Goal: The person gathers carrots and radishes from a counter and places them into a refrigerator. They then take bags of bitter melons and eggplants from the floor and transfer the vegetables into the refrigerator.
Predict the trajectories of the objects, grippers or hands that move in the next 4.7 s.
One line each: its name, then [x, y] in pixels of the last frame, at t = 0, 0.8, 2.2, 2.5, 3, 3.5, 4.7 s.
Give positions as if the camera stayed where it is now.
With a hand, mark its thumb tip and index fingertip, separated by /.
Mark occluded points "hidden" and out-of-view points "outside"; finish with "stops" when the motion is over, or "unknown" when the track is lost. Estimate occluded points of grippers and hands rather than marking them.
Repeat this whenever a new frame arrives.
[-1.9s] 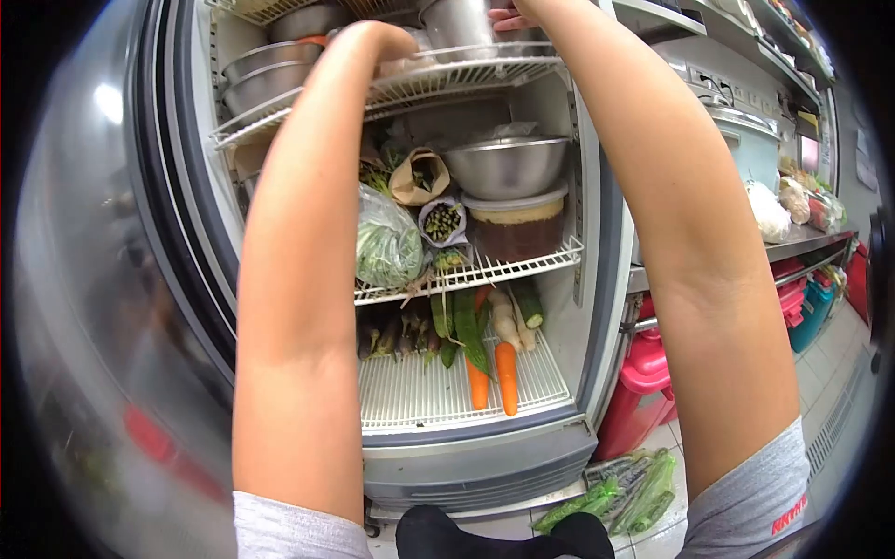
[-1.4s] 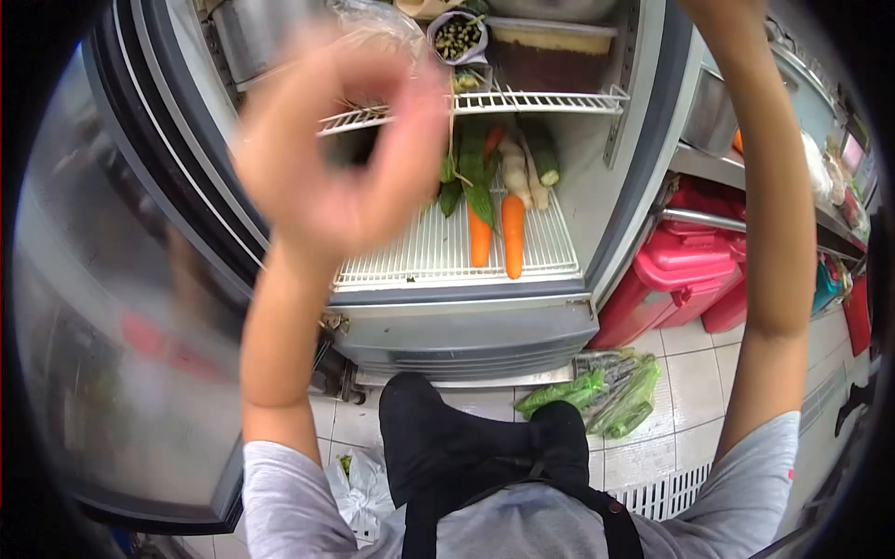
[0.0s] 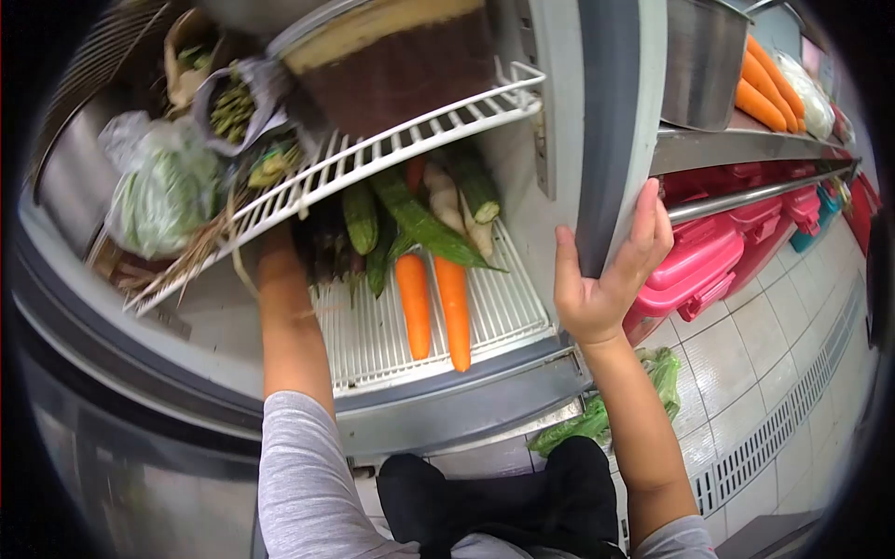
pale green plastic bag: [661, 380] [661, 380] [636, 418] [636, 420] [587, 444] [544, 447] [601, 404]
long ridged luffa: hidden hidden [655, 412] [660, 412] [621, 440] [694, 400] [690, 457]
left hand: [304, 179]/[290, 163] [404, 174]/[386, 146] [618, 455]/[629, 443] [622, 445]/[628, 440] [596, 471]/[591, 464] [532, 481]/[519, 455] [588, 477]/[576, 447]
right hand: [572, 228]/[653, 183] [567, 233]/[647, 187] [623, 457]/[628, 452] [621, 457]/[630, 451] [647, 409]/[640, 420] [728, 370]/[733, 372] [666, 468]/[691, 402]

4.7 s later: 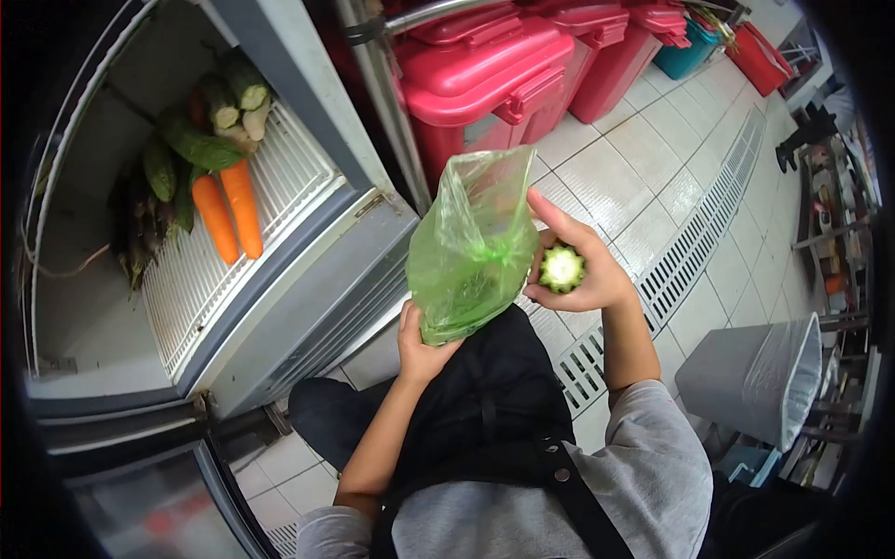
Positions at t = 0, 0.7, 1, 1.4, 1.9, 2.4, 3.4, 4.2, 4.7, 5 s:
pale green plastic bag: [473, 249] [350, 296] [356, 319] [375, 307] [383, 330] [391, 338] [423, 336] [444, 349] [434, 320] [446, 355]
long ridged luffa: [561, 268] [531, 213] [483, 252] [470, 261] hidden hidden hidden [463, 261] stops
short ridged luffa: hidden [361, 331] [365, 352] [383, 340] [400, 332] [403, 335] [413, 337] [465, 352] [565, 224] [524, 231]
left hand: [468, 328]/[435, 298] [394, 378]/[341, 356] [389, 400]/[344, 382] [396, 388]/[353, 372] [390, 378]/[354, 362] [392, 378]/[356, 361] [417, 399]/[391, 357] [366, 383]/[366, 382] [396, 357]/[401, 346] [385, 364]/[393, 365]
right hand: [538, 291]/[526, 197] [582, 126]/[588, 133] [507, 176]/[531, 184] [482, 223]/[500, 199] [447, 292]/[438, 287] [446, 317]/[419, 301] [447, 318]/[425, 283] [500, 333]/[464, 287] [596, 234]/[597, 227] [532, 238]/[532, 243]

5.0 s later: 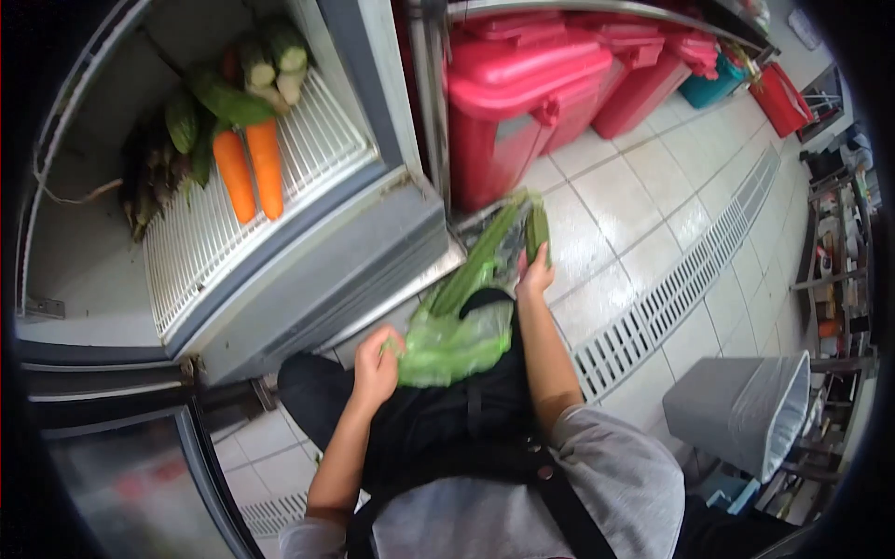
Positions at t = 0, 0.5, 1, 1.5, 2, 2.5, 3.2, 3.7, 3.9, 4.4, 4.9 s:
pale green plastic bag: [453, 345] [430, 336] [447, 278] hidden hidden hidden hidden hidden hidden hidden hidden
long ridged luffa: [475, 261] [475, 261] [475, 261] [475, 261] [475, 261] [475, 261] [480, 253] [495, 308] [522, 306] [465, 333] [462, 334]
short ridged luffa: [537, 235] [515, 241] [514, 245] [514, 245] [514, 245] [514, 245] [507, 247] [529, 294] [557, 290] [516, 345] [510, 342]
pointed dark bitter melon: [225, 96] [225, 96] [225, 96] [225, 96] [225, 96] [225, 96] [225, 96] [225, 96] [225, 96] [222, 117] [145, 191]
left hand: [389, 347]/[397, 349] [362, 342]/[372, 349] [416, 278]/[408, 262] [366, 360]/[336, 331] [326, 380]/[283, 369] [348, 372]/[339, 361] [470, 310]/[446, 298] [500, 383]/[467, 381] [340, 264]/[328, 246] [217, 89]/[178, 90] [131, 135]/[110, 125]
right hand: [544, 242]/[543, 248] [498, 262]/[525, 259] [459, 322]/[486, 229] unknown

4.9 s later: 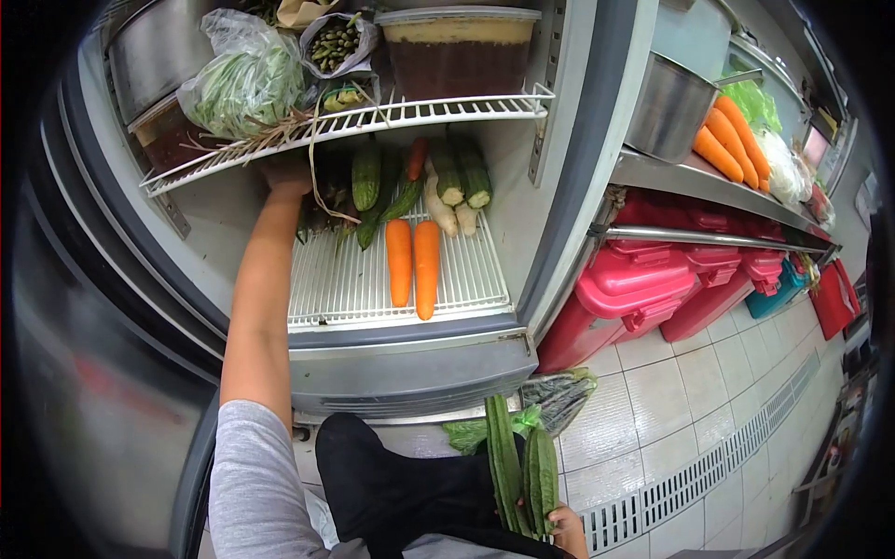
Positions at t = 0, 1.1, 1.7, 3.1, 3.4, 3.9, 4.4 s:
long ridged luffa: [502, 463] [496, 467] [462, 345] [390, 190] [388, 203] stops
short ridged luffa: [541, 479] [532, 484] [511, 398] [321, 161] [324, 161] [322, 160] [438, 144]
pointed dark bitter melon: [303, 207] [295, 188] stops
longer thick carrot: [427, 268] [427, 268] [427, 268] [427, 268] [427, 268] [432, 242] [440, 247]
left hand: [318, 153]/[304, 128] [399, 170]/[391, 164] [377, 153]/[358, 158] [324, 165]/[324, 172] [326, 168]/[327, 176] [329, 167]/[323, 175] [445, 143]/[425, 143]
right hand: [549, 518]/[522, 497] [546, 531]/[527, 504] [525, 482]/[504, 409] [379, 207]/[401, 185] [381, 211]/[410, 190] [401, 282]/[434, 242] [416, 287]/[433, 240]

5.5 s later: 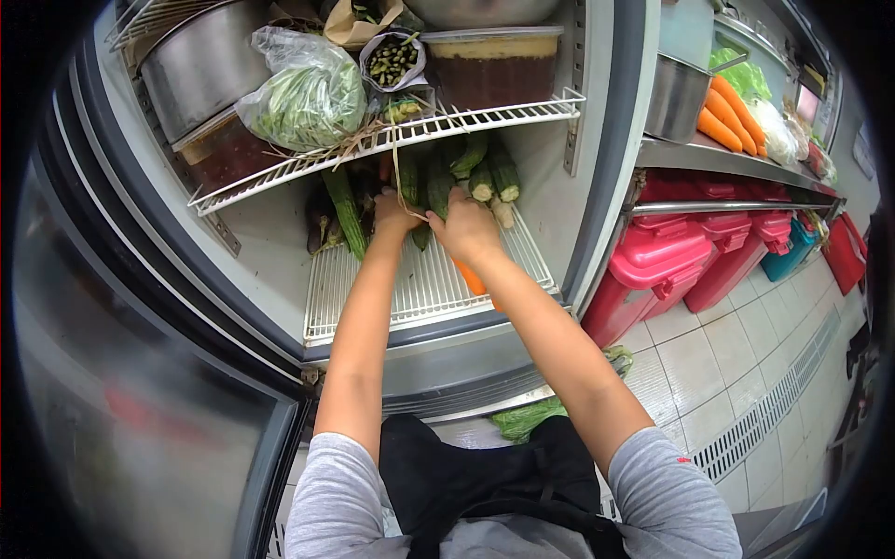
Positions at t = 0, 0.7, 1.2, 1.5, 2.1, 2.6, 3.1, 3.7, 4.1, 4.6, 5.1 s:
bright green bag of bitter melons: [529, 418] [529, 418] [545, 412] [525, 420] [554, 413] [586, 459] [540, 460] [544, 465] stops
short plump bitter melon: [407, 176] [386, 183] [369, 188] [300, 240] [299, 258] [297, 274] stops
long slender bitter melon: [418, 224] [415, 225] [412, 226] [371, 256] [347, 262] [364, 274] stops
left hand: [420, 211]/[379, 187] [406, 187]/[401, 152] [368, 221]/[355, 187] [322, 297]/[284, 254] [319, 294]/[285, 266] [590, 460]/[595, 408] [431, 193]/[416, 186] [406, 173]/[401, 171] [410, 179]/[412, 171] [407, 204]/[408, 191] [412, 187]/[415, 181]
right hand: [433, 216]/[457, 203] [452, 294]/[488, 235] [582, 410]/[589, 407] [559, 407]/[559, 404] [591, 413]/[589, 407] [631, 435]/[627, 425] [601, 456]/[599, 446] [600, 465]/[600, 458] [604, 468]/[603, 460] [601, 472]/[600, 460] [598, 472]/[597, 464]

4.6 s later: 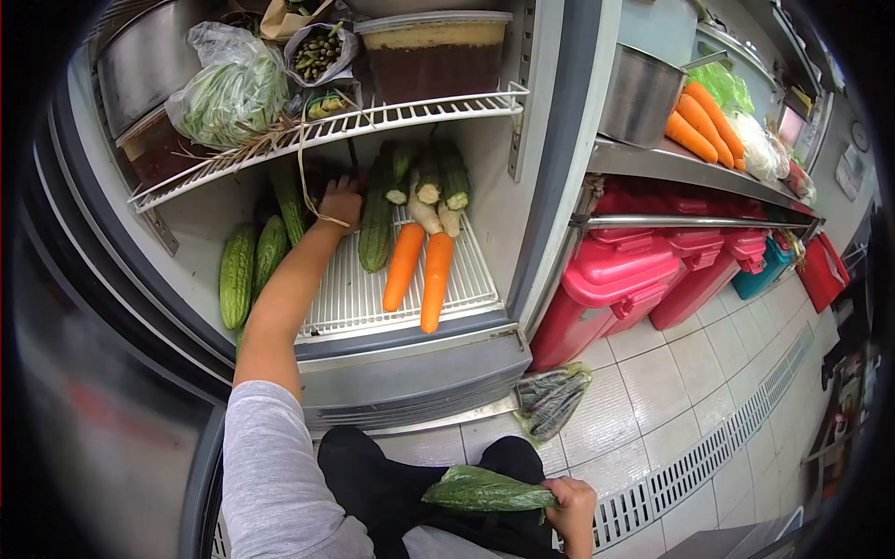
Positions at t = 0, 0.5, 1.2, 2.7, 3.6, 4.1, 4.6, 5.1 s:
bright green bag of bitter melons: [488, 492] [487, 492] [480, 465] [478, 466] [484, 469] [477, 472] [459, 470] [393, 466]
small thin carrot: hidden [354, 181] [317, 269] [323, 288] stops
medium green bitter melon: hidden hidden hidden [461, 483] [479, 479] [462, 470] [464, 471] [372, 244]
left hand: [353, 208]/[356, 194] [361, 190]/[365, 184] [312, 296]/[313, 280] [465, 473]/[475, 443] [471, 421]/[481, 416] [479, 440]/[490, 434] [453, 436]/[466, 438] [359, 443]/[382, 457]
right hand: [548, 499]/[546, 487] [544, 499]/[543, 490] [549, 467]/[545, 451] [539, 410]/[549, 397] [538, 421]/[516, 404] [543, 396]/[548, 385] [464, 476]/[467, 448] [389, 264]/[391, 239]

